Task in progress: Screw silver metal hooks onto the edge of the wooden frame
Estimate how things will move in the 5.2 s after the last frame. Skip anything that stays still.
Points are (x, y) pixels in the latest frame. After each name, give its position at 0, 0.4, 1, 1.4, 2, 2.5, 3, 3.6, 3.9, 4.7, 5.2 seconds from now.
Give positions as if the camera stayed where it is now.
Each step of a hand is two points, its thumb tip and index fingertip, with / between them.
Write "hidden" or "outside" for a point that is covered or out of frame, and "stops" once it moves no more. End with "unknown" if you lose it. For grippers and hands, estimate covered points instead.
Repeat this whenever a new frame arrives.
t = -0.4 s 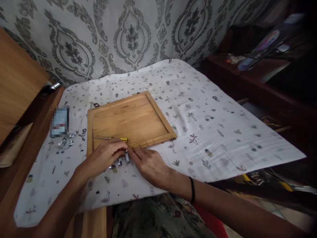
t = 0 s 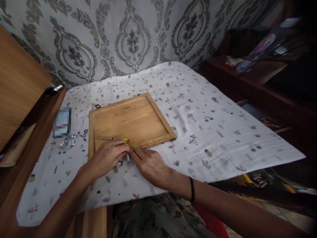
yellow and black screwdriver: (115, 139) (115, 139) (115, 139) (115, 139) (115, 139) (115, 139) (117, 135) (111, 138) (112, 140) (115, 140) (107, 138)
left hand: (126, 149)/(127, 156) (124, 148)/(128, 153) (125, 150)/(126, 157) (125, 150)/(129, 150) (124, 148)/(126, 155) (120, 144)/(125, 141) (116, 136)/(117, 137) (113, 138)/(109, 127) (115, 140)/(111, 130) (118, 141)/(116, 129) (112, 130)/(115, 135)

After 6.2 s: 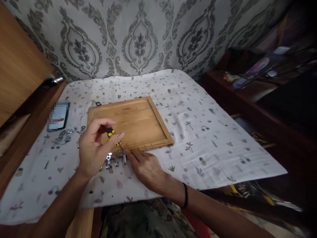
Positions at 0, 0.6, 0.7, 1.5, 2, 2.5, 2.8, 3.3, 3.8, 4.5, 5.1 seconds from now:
left hand: (121, 131)/(116, 125) (116, 131)/(116, 125) stops
right hand: (133, 160)/(125, 151) (133, 159)/(125, 151) (133, 159)/(125, 151) (133, 159)/(125, 151) (133, 159)/(126, 151) (133, 159)/(125, 151) (134, 159)/(125, 151) (134, 159)/(125, 151) (129, 161)/(124, 151) (126, 155)/(121, 155) (127, 153)/(125, 160)

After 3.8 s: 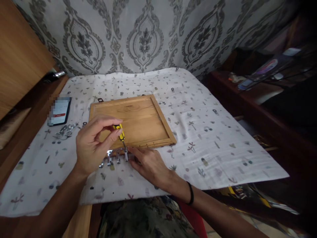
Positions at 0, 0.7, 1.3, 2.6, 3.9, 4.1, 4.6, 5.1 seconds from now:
left hand: (120, 127)/(123, 123) (120, 128)/(123, 124) (120, 129)/(124, 124) (62, 135)/(70, 131) (81, 135)/(84, 135) (81, 134)/(84, 136) (79, 135)/(82, 139) (112, 150)/(113, 153)
right hand: (131, 159)/(126, 148) (128, 152)/(123, 153) (129, 150)/(127, 158) (121, 132)/(112, 120) (123, 134)/(112, 123) (122, 134)/(113, 123) (121, 135)/(112, 122) (122, 132)/(112, 118)

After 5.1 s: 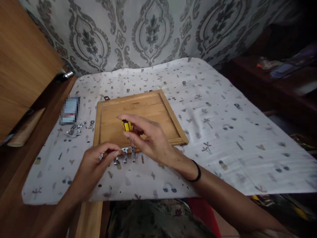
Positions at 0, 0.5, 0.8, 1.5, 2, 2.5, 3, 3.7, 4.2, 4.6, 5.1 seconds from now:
left hand: (117, 150)/(119, 153) (132, 149)/(134, 152) (131, 149)/(135, 151) (131, 149)/(131, 154) (133, 147)/(134, 154) (133, 159)/(134, 152) (136, 159)/(135, 150) (135, 158)/(134, 149) (132, 160)/(134, 158) (132, 162)/(136, 158) (132, 162)/(137, 157)

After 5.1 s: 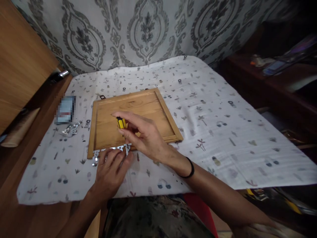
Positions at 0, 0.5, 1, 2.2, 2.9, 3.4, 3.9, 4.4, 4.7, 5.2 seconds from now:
yellow and black screwdriver: (123, 126) (123, 126) (123, 127) (122, 130) (121, 131) (122, 131) (120, 133) (118, 133) (117, 135) (123, 135)
right hand: (121, 129)/(110, 115) (121, 129)/(110, 115) (120, 130)/(110, 115) (119, 132)/(110, 120) (122, 130)/(111, 120) (119, 130)/(114, 116) (111, 133)/(114, 124) (108, 132)/(112, 124) (107, 137)/(112, 127) (118, 132)/(116, 125)

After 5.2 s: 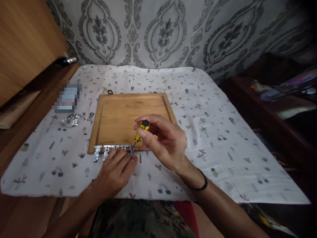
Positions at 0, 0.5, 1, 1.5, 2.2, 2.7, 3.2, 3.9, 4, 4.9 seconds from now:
yellow and black screwdriver: (140, 134) (140, 134) (137, 137) (139, 137) (134, 135) (133, 135) (134, 134) (134, 134) (134, 135) (132, 136)
right hand: (136, 131)/(133, 123) (135, 132)/(133, 124) (135, 134)/(126, 124) (135, 136)/(140, 129) (135, 132)/(128, 122) (133, 133)/(128, 121) (131, 132)/(133, 124) (135, 131)/(128, 119) (132, 133)/(131, 126) (130, 135)/(127, 123)

